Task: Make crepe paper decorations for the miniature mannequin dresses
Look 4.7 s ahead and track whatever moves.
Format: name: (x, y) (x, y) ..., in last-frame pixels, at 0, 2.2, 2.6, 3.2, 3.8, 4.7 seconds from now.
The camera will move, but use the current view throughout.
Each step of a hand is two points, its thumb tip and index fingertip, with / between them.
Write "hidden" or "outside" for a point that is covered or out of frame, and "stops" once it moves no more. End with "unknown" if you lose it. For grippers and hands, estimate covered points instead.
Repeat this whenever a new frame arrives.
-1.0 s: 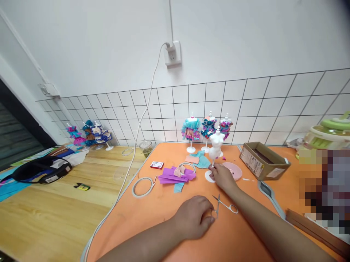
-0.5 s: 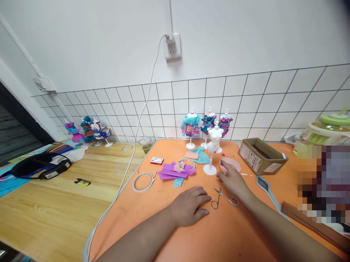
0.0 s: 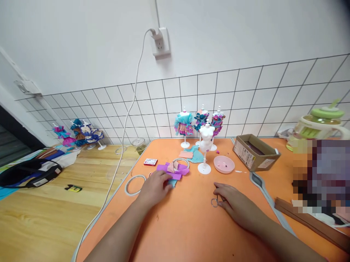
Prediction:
brown crepe paper sheet: (309, 222) hidden (281, 201) (203, 201) (204, 193) (196, 212)
left hand: (169, 185)/(173, 179) (194, 210)/(198, 208) (203, 220)/(207, 203) (188, 200)/(191, 188) (192, 207)/(191, 208) (202, 207)/(209, 208)

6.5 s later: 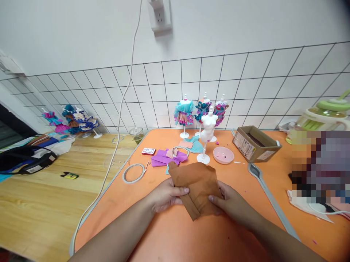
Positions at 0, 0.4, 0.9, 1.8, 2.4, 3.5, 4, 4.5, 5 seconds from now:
brown crepe paper sheet: (197, 188) (194, 187) (192, 191) (198, 206) (197, 219) (197, 216) (205, 208) (209, 208) (208, 212)
left hand: (190, 191)/(194, 180) (187, 183)/(191, 178) (186, 181)/(188, 177) (190, 186)/(188, 177) (193, 201)/(197, 186) (201, 202)/(196, 194) (197, 197)/(197, 196) (196, 197)/(193, 199) (196, 202)/(193, 181)
right hand: (206, 195)/(202, 187) (211, 190)/(207, 184) (210, 192)/(212, 196) (210, 191)/(206, 193) (208, 200)/(202, 185) (213, 204)/(206, 202) (222, 200)/(203, 186) (224, 190)/(207, 179) (217, 198)/(206, 191)

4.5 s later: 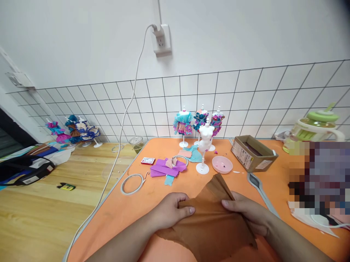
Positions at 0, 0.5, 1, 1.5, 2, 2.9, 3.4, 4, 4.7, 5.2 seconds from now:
brown crepe paper sheet: (209, 222) (208, 226) (207, 228) (193, 228) (192, 229) (183, 230) (183, 228) (183, 229) stops
small metal scissors: (221, 197) (221, 197) (221, 197) (221, 197) (221, 197) (223, 185) (219, 224) (212, 215) (215, 220) (214, 219)
left hand: (195, 210)/(193, 211) (196, 215)/(192, 192) (194, 217)/(188, 218) (193, 217)/(196, 202) (188, 255)/(197, 214) (196, 223)/(192, 189) (194, 231)/(192, 188) unknown
right hand: (223, 201)/(206, 190) (217, 211)/(206, 203) (218, 205)/(212, 185) (211, 211)/(208, 201) (213, 192)/(206, 182) (229, 192)/(226, 189) (225, 234)/(234, 253) (215, 223)/(225, 241) (223, 235)/(228, 241) (218, 228)/(227, 242)

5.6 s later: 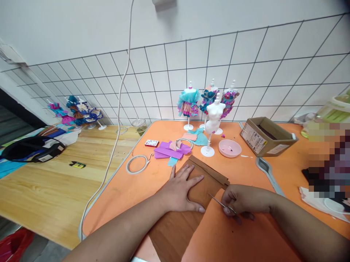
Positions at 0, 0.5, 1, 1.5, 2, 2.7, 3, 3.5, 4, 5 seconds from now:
right hand: (226, 214)/(233, 219) (223, 210)/(230, 228) (221, 209)/(230, 226) (224, 216)/(234, 224) (224, 215)/(232, 224) (220, 212)/(228, 229) (221, 213)/(227, 225) (220, 214)/(225, 223) (224, 218)/(228, 223) (223, 217)/(228, 225)

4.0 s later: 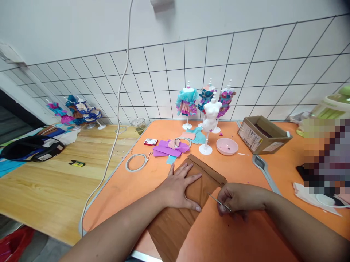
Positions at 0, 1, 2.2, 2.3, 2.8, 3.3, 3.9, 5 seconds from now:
brown crepe paper sheet: hidden hidden hidden (186, 209) hidden hidden (186, 209) (183, 202)
small metal scissors: (221, 203) (220, 204) (217, 202) (218, 202) (217, 200) (216, 202) (218, 203) (227, 164)
right hand: (220, 213)/(224, 217) (219, 212)/(224, 220) (218, 209)/(223, 219) (221, 212)/(225, 218) (215, 204)/(224, 221) (214, 208)/(222, 221) (223, 217)/(223, 222) (237, 171)/(233, 163)

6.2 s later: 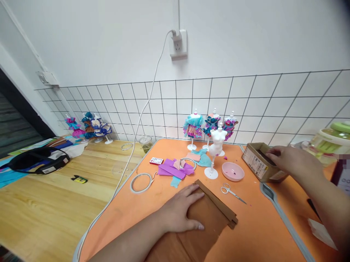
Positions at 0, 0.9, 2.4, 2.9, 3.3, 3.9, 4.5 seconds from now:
brown crepe paper sheet: (197, 226) (193, 217) hidden (177, 249) (188, 234) (187, 235) (187, 238)
small metal scissors: (232, 193) (232, 193) (240, 202) (243, 202) (242, 200) (249, 259) (224, 242)
left hand: (204, 229)/(201, 192) (185, 192)/(190, 188) unknown
right hand: (265, 152)/(268, 158) (234, 207)/(225, 200) (250, 209)/(247, 212) (251, 212)/(251, 219) (254, 207)/(250, 211) outside (223, 255)/outside

